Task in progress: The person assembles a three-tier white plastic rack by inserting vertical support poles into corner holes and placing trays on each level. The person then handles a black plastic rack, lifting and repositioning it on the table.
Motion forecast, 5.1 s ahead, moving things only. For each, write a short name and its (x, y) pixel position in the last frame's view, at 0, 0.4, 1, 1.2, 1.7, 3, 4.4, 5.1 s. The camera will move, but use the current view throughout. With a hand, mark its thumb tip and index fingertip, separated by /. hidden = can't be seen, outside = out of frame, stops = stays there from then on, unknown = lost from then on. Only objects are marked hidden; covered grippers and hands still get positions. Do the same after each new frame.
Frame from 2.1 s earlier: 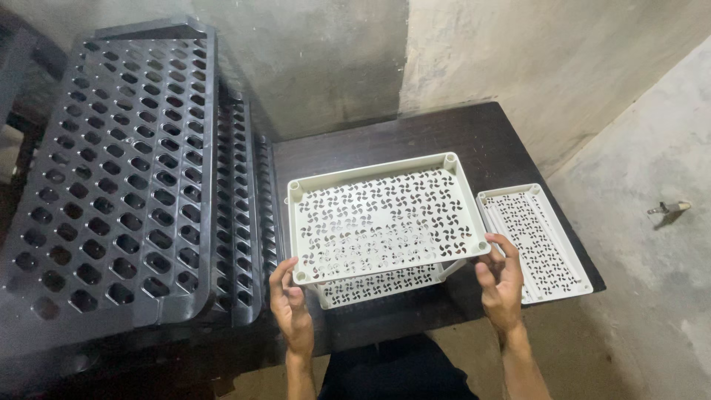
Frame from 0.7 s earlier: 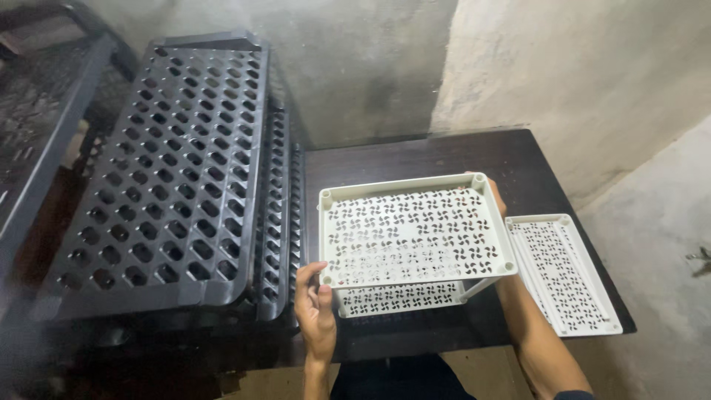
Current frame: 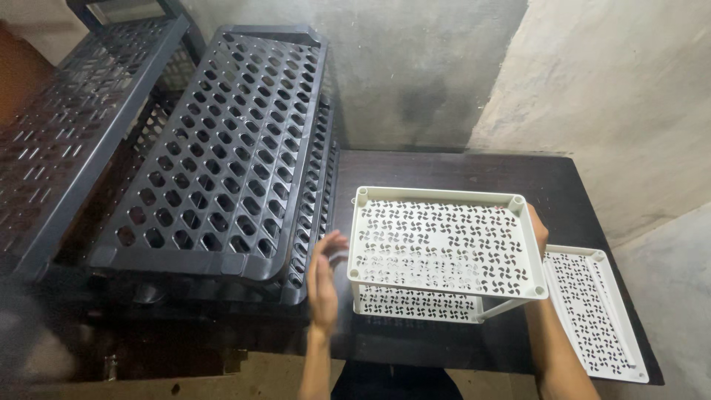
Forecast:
left hand: (327, 255)/(340, 234) (368, 216)/(355, 187) (370, 212)/(358, 190) (370, 215)/(357, 183) (368, 216)/(356, 189) (360, 201)/(373, 194) (352, 195)/(380, 204) (329, 207)/(359, 195)

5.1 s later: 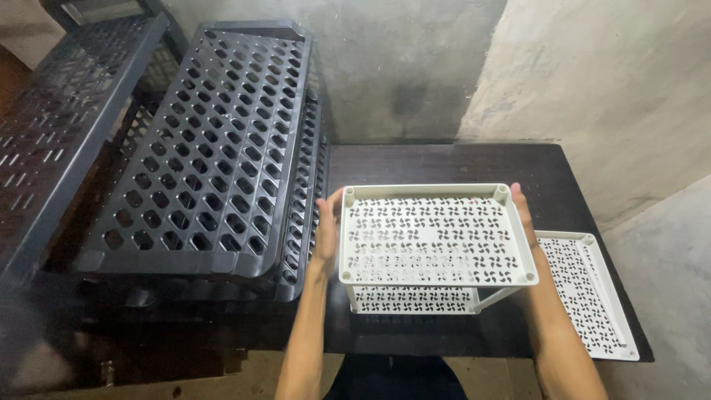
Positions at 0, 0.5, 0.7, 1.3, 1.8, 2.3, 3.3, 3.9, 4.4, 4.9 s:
white plastic tiered rack: (430, 247) (427, 247) (440, 244) (443, 215) (436, 208) (434, 208) (427, 203) (426, 199) stops
left hand: (319, 204)/(349, 191) (331, 263)/(355, 250) (341, 252)/(365, 241) (369, 221)/(383, 239) (360, 214)/(376, 235) (358, 215)/(371, 236) (347, 222)/(365, 227) (345, 220)/(370, 219) (342, 211)/(363, 229) (344, 207)/(364, 223)
right hand: (516, 186)/(475, 199) (463, 286)/(470, 262) (392, 300)/(394, 260) (405, 241)/(397, 227) (398, 229)/(391, 221) (398, 232)/(387, 220) (491, 222)/(495, 207) (521, 209)/(498, 210) (515, 212)/(494, 218) (515, 209)/(492, 224)

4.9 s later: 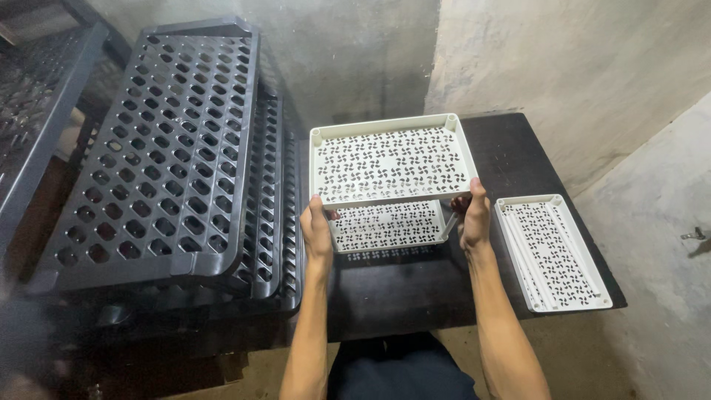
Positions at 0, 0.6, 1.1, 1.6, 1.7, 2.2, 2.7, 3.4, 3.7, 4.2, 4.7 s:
white plastic pole: hidden hidden hidden hidden hidden hidden hidden (535, 254) (543, 259) (634, 171) (549, 124)
left hand: (312, 196)/(335, 209) (508, 361)/(517, 337) (453, 275)/(472, 263) (310, 212)/(291, 194) (307, 206)/(303, 191) (313, 204)/(336, 207) (314, 199)/(337, 203) (308, 204)/(309, 193) (379, 221)/(370, 202) (475, 185)/(468, 175) (479, 188)/(472, 174)
right hand: (477, 182)/(459, 199) (480, 182)/(461, 201) (485, 188)/(457, 202) (484, 197)/(454, 195) (482, 192)/(451, 196) (488, 195)/(460, 193) (549, 275)/(557, 266) (546, 285)/(549, 277) (560, 282)/(562, 270) (554, 198)/(556, 190) (501, 163)/(506, 149)

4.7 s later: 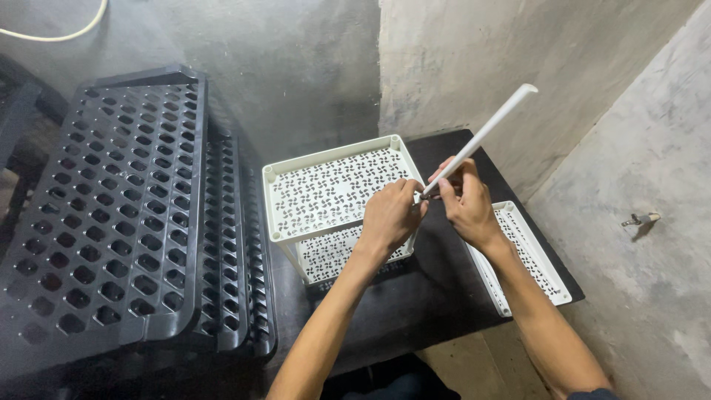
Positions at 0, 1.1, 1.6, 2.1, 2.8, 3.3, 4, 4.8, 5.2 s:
white plastic tiered rack: (344, 206) (344, 207) (344, 206) (344, 211) (343, 208) (345, 206) (346, 207) (346, 210) (368, 216)
white plastic pole: (475, 141) (445, 149) (438, 146) (445, 152) (442, 148) (447, 151) (443, 153) (438, 147) (477, 160)
left hand: (426, 203)/(418, 191) (464, 107)/(472, 110) (472, 103)/(456, 122) (487, 106)/(462, 142) (459, 146)/(450, 162) (464, 154)/(450, 173) (452, 151)/(449, 174) (364, 244)/(380, 214) (394, 242)/(410, 221)
right hand: (441, 179)/(443, 166) (439, 192)/(439, 176) (407, 217)/(418, 189) (409, 217)/(404, 216) (409, 219)/(409, 210) (409, 217)/(410, 205) (409, 215)/(412, 200) (503, 273)/(503, 263) (501, 294)/(504, 284)

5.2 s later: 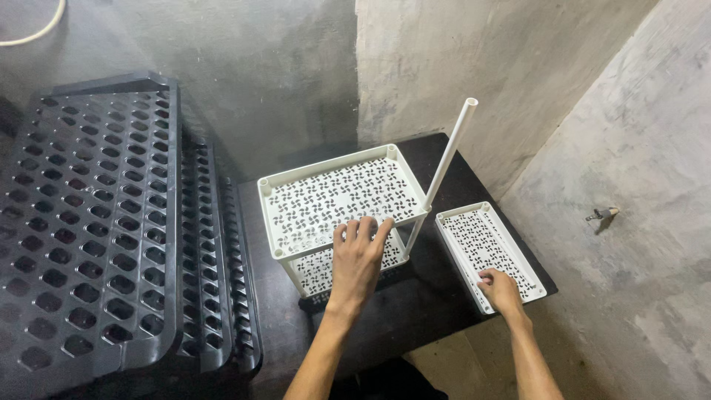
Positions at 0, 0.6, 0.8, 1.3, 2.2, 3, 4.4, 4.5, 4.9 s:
white plastic tiered rack: (344, 216) (365, 212) (371, 211) (372, 217) (360, 213) (360, 211) (342, 218) stops
white plastic pole: (449, 156) (476, 159) (487, 159) (487, 163) (463, 160) stops
white plastic pole: hidden hidden hidden (514, 251) (247, 168) (280, 184) (279, 203) (280, 203) (273, 211)
white plastic pole: hidden hidden hidden (521, 253) (280, 173) (291, 184) (292, 213) (247, 215) (247, 215)
left hand: (372, 240)/(387, 218) (391, 238)/(404, 218) (398, 239)/(411, 217) (399, 241)/(407, 213) (257, 188)/(280, 187) (279, 200)/(298, 202) (280, 235)/(293, 227) (279, 236)/(291, 229) (286, 242)/(290, 235)
right hand: (479, 285)/(482, 274) (475, 283)/(479, 275) (474, 280)/(480, 273) (519, 276)/(510, 268) (354, 187)/(355, 177) (355, 195)/(356, 188) (365, 198)/(350, 184) (341, 203)/(327, 182) (237, 187)/(222, 173)

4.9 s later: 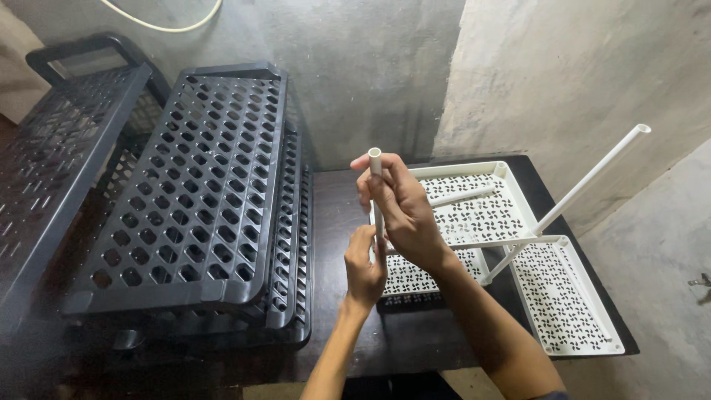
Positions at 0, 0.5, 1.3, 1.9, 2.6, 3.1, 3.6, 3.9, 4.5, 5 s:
white plastic tiered rack: (444, 226) (444, 228) (421, 224) (427, 224) (438, 226) (437, 230) (435, 231) (436, 238) (433, 239) (437, 246)
white plastic pole: (590, 180) (590, 180) (551, 162) (556, 165) (576, 184) (562, 202) stops
white plastic pole: (378, 204) (389, 207) (379, 208) (380, 208) (377, 206) (380, 213) (378, 214) (382, 224) stops
white plastic pole: (439, 202) (439, 202) (439, 202) (439, 202) (439, 202) (439, 202) (439, 202) (439, 202) (403, 204) (368, 158)
left hand: (385, 236)/(386, 230) (388, 257)/(378, 239) (392, 256)/(349, 216) (403, 253)/(354, 213) (407, 256)/(362, 212) (382, 245)/(359, 220) (410, 260)/(361, 214) (408, 265)/(363, 220) (406, 273)/(362, 225) (343, 220)/(339, 206)
right hand: (372, 176)/(357, 161) (393, 172)/(388, 183) (373, 169)/(367, 187) (374, 162)/(373, 189) (361, 167)/(372, 202) (365, 176)/(373, 211) (374, 181)/(371, 210) (405, 173)/(399, 171) (416, 203)/(407, 195) (401, 157)/(399, 147)

